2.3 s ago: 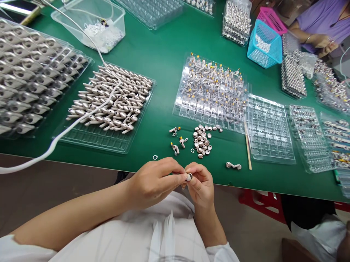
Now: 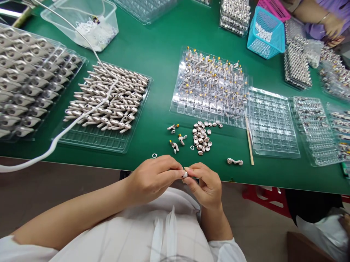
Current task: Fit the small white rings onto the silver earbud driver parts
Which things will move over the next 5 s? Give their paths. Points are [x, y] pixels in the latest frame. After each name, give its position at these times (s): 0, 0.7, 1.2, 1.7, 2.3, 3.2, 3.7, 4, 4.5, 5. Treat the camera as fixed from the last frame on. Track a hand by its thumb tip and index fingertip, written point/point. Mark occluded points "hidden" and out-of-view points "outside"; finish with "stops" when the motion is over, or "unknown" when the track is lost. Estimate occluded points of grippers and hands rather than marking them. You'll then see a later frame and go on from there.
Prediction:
small silver earbud part: [185, 175] [183, 175] [182, 174] [185, 168] [187, 165] [188, 170] [188, 169] [186, 168] stops
left hand: [176, 173]/[184, 176] [175, 173]/[182, 175] [175, 173]/[182, 175] [176, 171]/[189, 169] [181, 169]/[192, 165] [182, 174]/[189, 173] [180, 172]/[189, 171] [179, 170]/[186, 171] stops
right hand: [186, 180]/[186, 172] [185, 179]/[184, 175] [184, 179]/[182, 179] [186, 175]/[183, 175] [187, 173]/[184, 161] [189, 176]/[185, 165] [189, 174]/[184, 162] [187, 175]/[184, 162] stops

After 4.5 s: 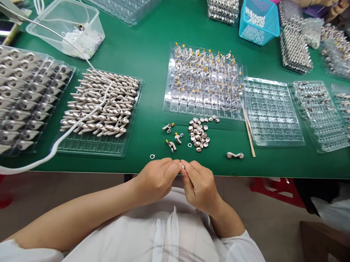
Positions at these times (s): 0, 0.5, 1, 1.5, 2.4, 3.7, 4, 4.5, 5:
left hand: [175, 169]/[182, 173] [175, 168]/[182, 170] [176, 166]/[181, 169] [179, 163]/[185, 163] [183, 170]/[182, 170] [176, 171]/[190, 169] [177, 172]/[190, 170] [175, 172]/[190, 168] [175, 170]/[187, 169]
right hand: [184, 173]/[179, 164] [184, 170]/[180, 161] [184, 169]/[179, 161] [187, 168]/[184, 155] [188, 174]/[181, 162] [189, 176]/[183, 164] [188, 177]/[184, 165] [187, 174]/[182, 165] [186, 172]/[180, 165]

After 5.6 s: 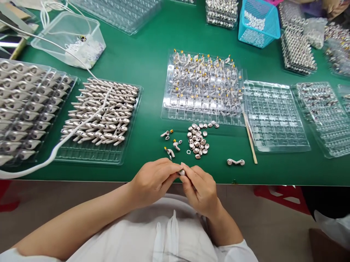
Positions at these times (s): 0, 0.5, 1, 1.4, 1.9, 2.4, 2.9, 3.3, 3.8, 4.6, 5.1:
small silver earbud part: [182, 172] [185, 176] [183, 178] [184, 178] [184, 177] [183, 178] [185, 181] [185, 181] [186, 178] [185, 181] [185, 182]
left hand: [177, 173]/[184, 171] [177, 176]/[184, 176] [175, 178]/[184, 178] [175, 178]/[183, 179] [172, 179]/[182, 178] [172, 182]/[182, 178] [171, 182]/[183, 180] [172, 183]/[183, 181] [174, 180]/[183, 178] [173, 183]/[184, 181] [175, 185]/[186, 182]
right hand: [185, 179]/[182, 165] [186, 181]/[184, 169] [186, 183]/[184, 171] [186, 182]/[184, 171] [187, 181]/[184, 171] [187, 181]/[185, 173] [187, 184]/[187, 176] [188, 183]/[186, 175] [189, 178]/[185, 173] [187, 185]/[188, 176] [187, 186]/[187, 177]

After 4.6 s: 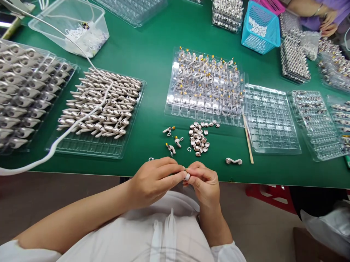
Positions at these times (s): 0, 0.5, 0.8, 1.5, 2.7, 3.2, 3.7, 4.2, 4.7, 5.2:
small silver earbud part: [187, 177] [187, 177] [187, 177] [187, 176] [187, 172] [186, 173] [186, 175] [186, 173] [186, 171] [187, 169]
left hand: [176, 178]/[187, 177] [178, 180]/[189, 177] [177, 178]/[188, 177] [178, 178]/[189, 176] [184, 173]/[190, 171] [182, 174]/[191, 174] [181, 176]/[191, 176] [181, 175]/[189, 174] [180, 173]/[188, 172] [183, 171]/[190, 170]
right hand: [189, 180]/[190, 172] [189, 182]/[189, 173] [189, 182]/[190, 174] [189, 180]/[189, 172] [190, 176]/[188, 170] [189, 178]/[188, 172] [189, 179]/[186, 174] [189, 178]/[185, 171] [189, 177]/[186, 167] [188, 176]/[184, 167]

